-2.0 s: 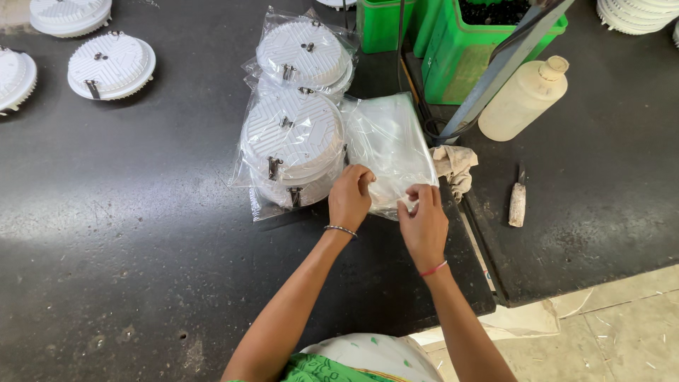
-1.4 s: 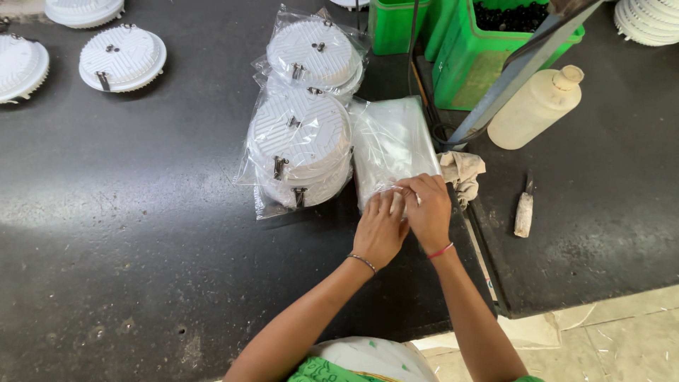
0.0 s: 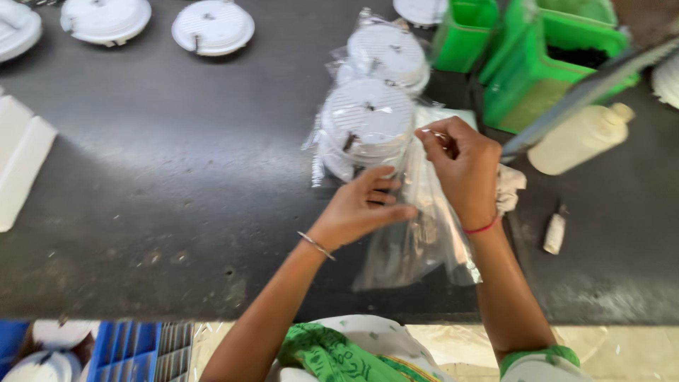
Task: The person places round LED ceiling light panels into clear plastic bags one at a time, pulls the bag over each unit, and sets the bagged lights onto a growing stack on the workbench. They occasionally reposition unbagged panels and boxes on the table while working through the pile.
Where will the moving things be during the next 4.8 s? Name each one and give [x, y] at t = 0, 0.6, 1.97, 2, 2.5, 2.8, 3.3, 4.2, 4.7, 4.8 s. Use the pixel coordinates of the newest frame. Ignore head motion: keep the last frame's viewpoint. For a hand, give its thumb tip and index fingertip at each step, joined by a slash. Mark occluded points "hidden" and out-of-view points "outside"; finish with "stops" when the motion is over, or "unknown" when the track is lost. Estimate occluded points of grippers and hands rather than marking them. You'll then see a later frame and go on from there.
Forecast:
clear plastic bag: [416, 218] [220, 225] [100, 230] [104, 228] [110, 239] [93, 234] [3, 153] [46, 185] [83, 189] [82, 186]
left hand: [398, 209]/[392, 180] [163, 151]/[166, 152] outside outside/[0, 191] outside/[15, 211] outside [35, 236]/[27, 194] [91, 238]/[73, 194] [133, 226]/[131, 193] [137, 214]/[127, 191]
right hand: [425, 135]/[427, 133] [229, 175]/[231, 119] [149, 153]/[149, 148] [149, 151]/[149, 146] [135, 141]/[139, 152] [103, 136]/[123, 134] [136, 168]/[107, 155] [97, 218]/[76, 189] [200, 29]/[217, 31] [198, 25]/[213, 24]

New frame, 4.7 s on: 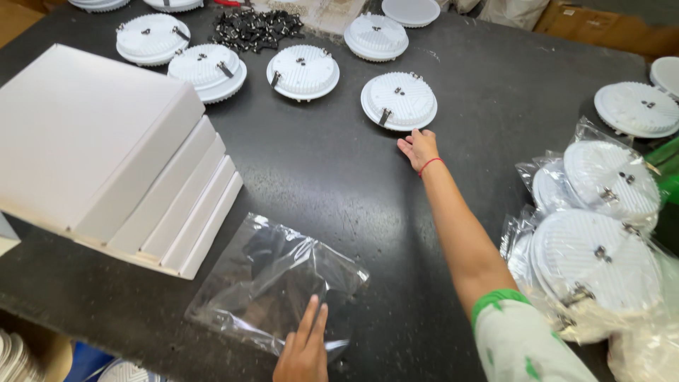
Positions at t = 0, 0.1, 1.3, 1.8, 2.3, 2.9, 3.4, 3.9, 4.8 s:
clear plastic bag: [278, 286] [278, 282] [287, 361] [290, 379] outside [251, 365] [225, 355] [234, 340] outside
round white LED panel: [399, 100] [398, 100] [457, 312] [467, 327] [401, 375] [312, 346] [257, 309] [249, 317] outside
left hand: [317, 345]/[324, 306] [321, 328]/[322, 305] [330, 381]/[351, 343] outside/[352, 348] outside/[362, 367] outside/[331, 350] outside [266, 381]/[278, 376] outside/[273, 379]
right hand: [412, 122]/[420, 121] [409, 117]/[419, 114] outside/[505, 381] outside outside outside/[355, 358] [304, 328]/[299, 307] [302, 340]/[300, 317] outside/[323, 375]

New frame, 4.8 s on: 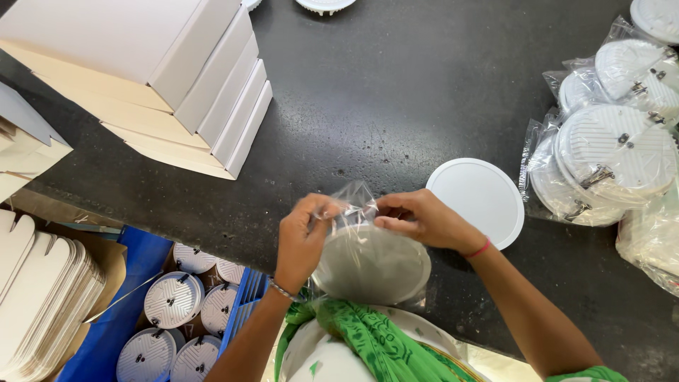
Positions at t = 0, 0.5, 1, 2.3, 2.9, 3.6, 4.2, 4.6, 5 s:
clear plastic bag: [369, 249] [378, 258] [372, 261] [415, 259] [494, 108] [506, 107] stops
round white LED panel: [371, 263] [379, 271] [372, 272] [414, 258] [498, 103] [510, 104] stops
left hand: [328, 208]/[337, 206] [369, 226]/[367, 211] [373, 225]/[352, 189] [410, 208]/[401, 172] [490, 101]/[489, 101] [605, 183]/[616, 146] outside outside [660, 289]/[659, 283]
right hand: [382, 223]/[375, 213] [384, 207]/[373, 209] [382, 212]/[375, 213] [463, 238]/[473, 238] [674, 287]/[651, 274] outside outside outside outside

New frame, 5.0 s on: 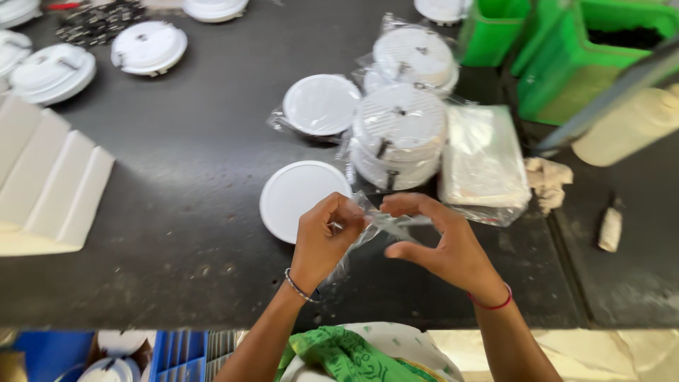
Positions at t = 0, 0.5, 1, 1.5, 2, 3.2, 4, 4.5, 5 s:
clear plastic bag: [366, 231] [251, 267] [160, 261] [121, 253] [45, 177] [146, 223] [150, 239] [115, 245] [154, 250]
round white LED panel: [302, 198] [302, 198] [302, 198] [302, 198] [302, 198] [314, 210] [280, 235] [229, 247] [236, 250]
left hand: [363, 220]/[358, 216] [193, 215]/[190, 214] [83, 223]/[107, 225] [41, 213]/[25, 230] [22, 256]/[35, 205] [230, 260]/[216, 209] [212, 260]/[213, 223] [185, 268]/[188, 224] [223, 258]/[233, 213]
right hand: [396, 241]/[394, 209] [287, 202]/[286, 193] [185, 186]/[184, 191] [122, 171]/[138, 172] [137, 167]/[100, 140] [342, 178]/[334, 186] [302, 204]/[296, 210] [254, 235]/[249, 233] [261, 229]/[257, 228]

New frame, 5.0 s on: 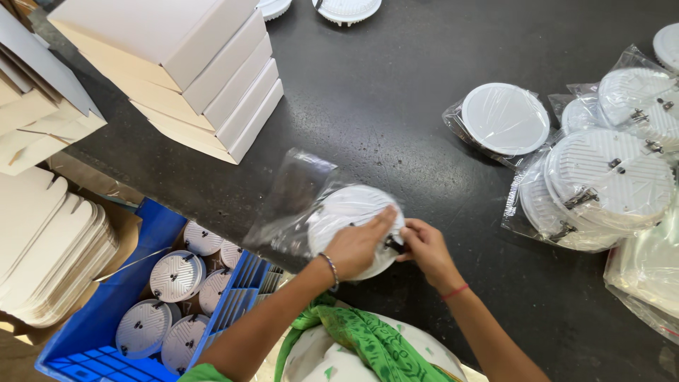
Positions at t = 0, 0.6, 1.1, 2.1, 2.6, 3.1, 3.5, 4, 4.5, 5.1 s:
clear plastic bag: [313, 210] [331, 212] [359, 203] [399, 252] [391, 274] [390, 269] [390, 275] [407, 281] [387, 278] [391, 283]
round white LED panel: [355, 230] [368, 231] [361, 204] [392, 278] [390, 284] [389, 285] [388, 285] [404, 292] [385, 290] [391, 285]
left hand: [368, 245]/[395, 207] [378, 244]/[408, 213] [376, 273]/[404, 225] [354, 210]/[359, 211] [372, 222]/[368, 220] [361, 200]/[368, 210] [390, 246]/[386, 219] [418, 266]/[394, 232] [394, 243]/[392, 212] [374, 249]/[391, 242]
right hand: [403, 230]/[395, 225] [413, 239]/[405, 235] [397, 217]/[394, 208] [432, 230]/[415, 219] [404, 244]/[402, 243] [422, 231]/[399, 234] [408, 252]/[394, 243] [403, 244]/[401, 237] [396, 247]/[396, 237] [408, 245]/[405, 241]

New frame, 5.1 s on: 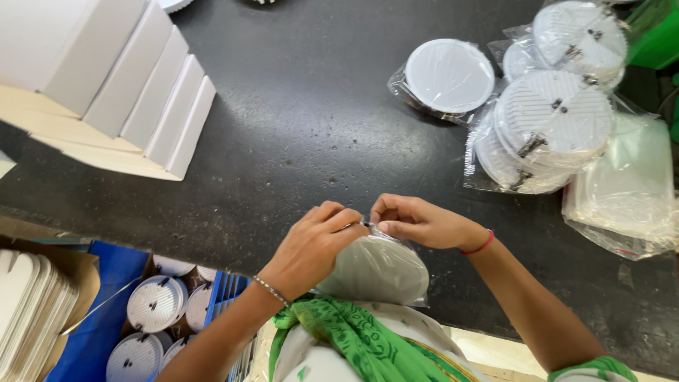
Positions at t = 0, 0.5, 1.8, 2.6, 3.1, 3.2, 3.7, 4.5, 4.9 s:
clear plastic bag: [373, 266] [395, 140] [443, 73] stops
round white LED panel: [373, 270] [395, 140] [445, 74] stops
round white LED panel: outside outside outside [318, 157] [394, 194] [427, 175] [407, 170] [423, 170] [423, 170]
round white LED panel: hidden hidden hidden [319, 170] [329, 200] [335, 202] [301, 204] [337, 210] [337, 210]
left hand: [347, 244]/[362, 233] [286, 201]/[286, 177] [231, 196]/[220, 187] [254, 180]/[253, 168] [293, 198]/[291, 194] [292, 201]/[289, 196] [255, 192]/[255, 185] [424, 185]/[426, 165] [629, 255]/[646, 245]
right hand: [381, 230]/[377, 227] [425, 161]/[440, 153] outside [366, 176]/[365, 165] [447, 201]/[444, 196] [482, 186]/[482, 179] [384, 213]/[387, 203] [621, 229]/[622, 220] [626, 222]/[621, 213]

